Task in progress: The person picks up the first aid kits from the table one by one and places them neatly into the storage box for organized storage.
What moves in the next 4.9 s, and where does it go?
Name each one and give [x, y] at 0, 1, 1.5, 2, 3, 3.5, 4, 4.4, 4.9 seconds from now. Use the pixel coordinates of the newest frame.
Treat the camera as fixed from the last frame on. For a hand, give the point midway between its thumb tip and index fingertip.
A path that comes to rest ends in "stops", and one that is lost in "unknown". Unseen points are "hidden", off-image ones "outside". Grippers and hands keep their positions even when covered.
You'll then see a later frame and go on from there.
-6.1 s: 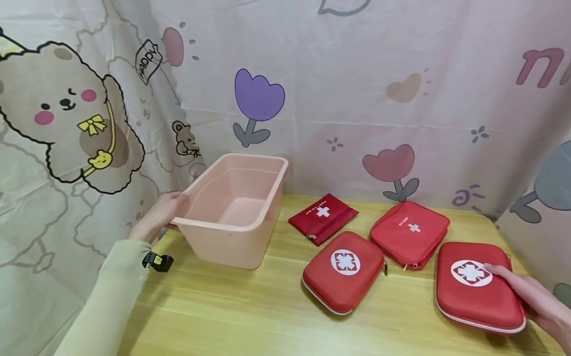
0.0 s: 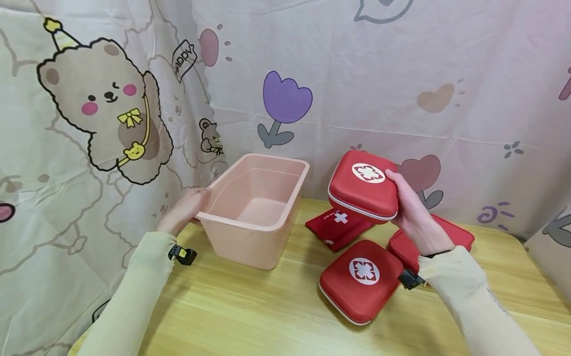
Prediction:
red hard-shell first aid case with round white logo: [364, 184] [332, 178] [317, 177] [306, 176] [287, 172] [277, 172] [269, 171] [263, 171] [252, 171]
right hand: [381, 174] [347, 167] [330, 165] [319, 163] [299, 158] [288, 159] [280, 156] [272, 155] [261, 155]

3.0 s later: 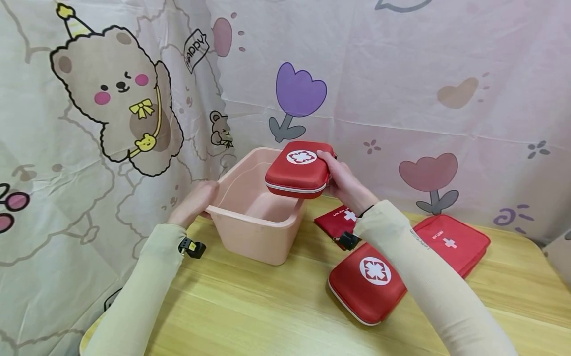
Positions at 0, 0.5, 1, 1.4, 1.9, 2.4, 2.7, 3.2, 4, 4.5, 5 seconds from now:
red hard-shell first aid case with round white logo: [300, 168] [289, 168] [281, 167] [274, 167] [264, 167] [256, 172] [255, 176] [253, 182] [261, 204] [271, 209] [271, 209]
right hand: [312, 154] [301, 155] [293, 152] [284, 151] [273, 150] [262, 154] [257, 158] [257, 164] [249, 172] unknown

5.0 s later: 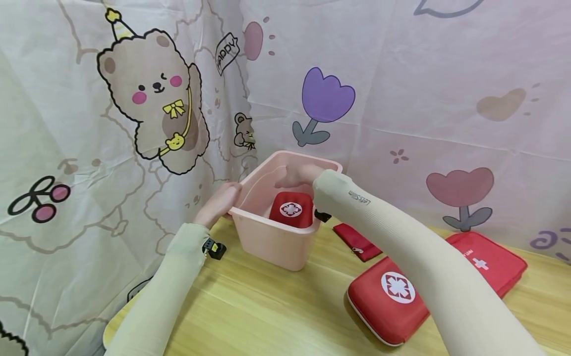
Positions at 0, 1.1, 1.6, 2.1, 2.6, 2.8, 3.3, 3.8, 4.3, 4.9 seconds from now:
right hand: [275, 183] [319, 188] [357, 200] [396, 216] [421, 230] [433, 237] [457, 250] [459, 250] [448, 252] [440, 259]

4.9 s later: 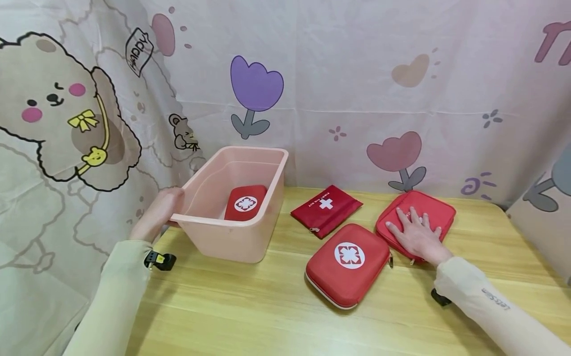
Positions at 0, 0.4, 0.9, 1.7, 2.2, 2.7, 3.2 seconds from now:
right hand: [390, 219] [391, 223] [393, 225] [397, 230] [404, 219] [429, 221] [425, 224]

